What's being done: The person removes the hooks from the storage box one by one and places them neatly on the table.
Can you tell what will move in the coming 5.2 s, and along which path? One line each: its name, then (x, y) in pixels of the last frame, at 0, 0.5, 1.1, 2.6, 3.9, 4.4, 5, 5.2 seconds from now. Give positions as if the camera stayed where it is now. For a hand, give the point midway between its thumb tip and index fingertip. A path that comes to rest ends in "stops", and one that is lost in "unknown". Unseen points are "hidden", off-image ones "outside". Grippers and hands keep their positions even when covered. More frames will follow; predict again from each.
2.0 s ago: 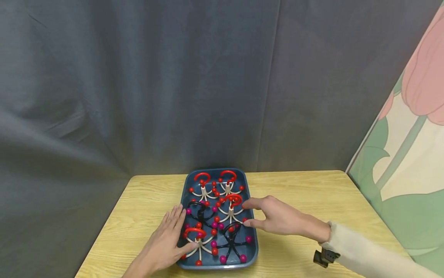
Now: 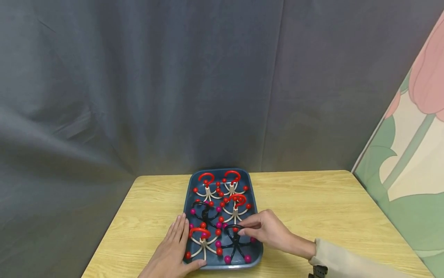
black hook with magenta ball tips: (236, 242) (236, 242) (241, 221) (274, 181) (272, 177) stops
right hand: (243, 232) (244, 231) (254, 208) (288, 166) (282, 164) (282, 165) (279, 160) (271, 161)

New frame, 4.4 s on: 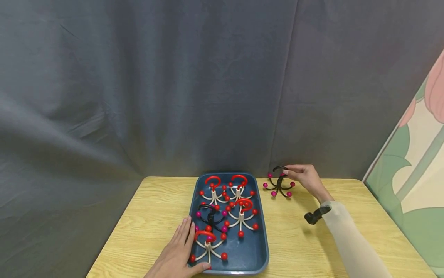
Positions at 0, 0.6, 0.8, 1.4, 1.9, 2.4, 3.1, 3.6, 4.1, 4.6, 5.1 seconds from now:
white hook with red top and tips: (208, 246) (208, 246) (208, 246) (208, 246) (208, 246) (208, 246) (208, 246) (208, 246) (209, 244) (216, 242) (232, 227)
right hand: (290, 170) (287, 165) (279, 166) (249, 192) (226, 222) (214, 234) (210, 238) (212, 238) (214, 235) (219, 227) (242, 210)

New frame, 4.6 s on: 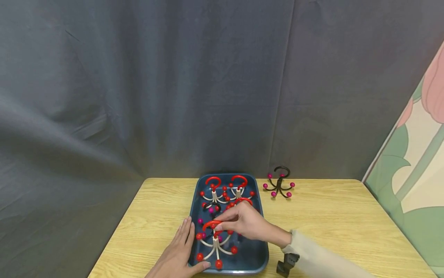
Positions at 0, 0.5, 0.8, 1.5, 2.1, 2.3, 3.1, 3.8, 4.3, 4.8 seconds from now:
white hook with red top and tips: (216, 242) (232, 227) (246, 218) (292, 197) (306, 190) (309, 188) (305, 187) stops
right hand: (219, 227) (241, 209) (260, 197) (304, 179) (320, 174) (322, 173) (317, 172) (317, 172) (316, 164) (290, 169)

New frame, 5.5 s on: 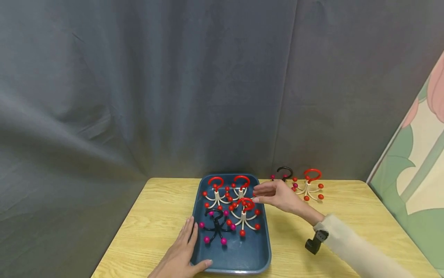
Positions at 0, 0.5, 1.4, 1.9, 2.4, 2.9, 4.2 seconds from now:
white hook with red top and tips: (243, 215) (243, 215) (243, 216) (243, 215) (249, 204) (266, 200) (286, 202)
right hand: (259, 195) (255, 206) (253, 207) (253, 205) (261, 192) (278, 187) (300, 187)

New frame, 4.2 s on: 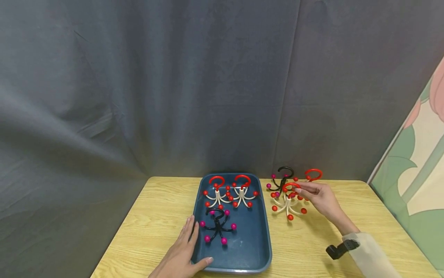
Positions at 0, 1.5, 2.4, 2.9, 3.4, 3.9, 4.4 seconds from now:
right hand: (301, 187) (298, 185) (251, 195) (232, 203) (225, 208) (224, 211) (222, 213)

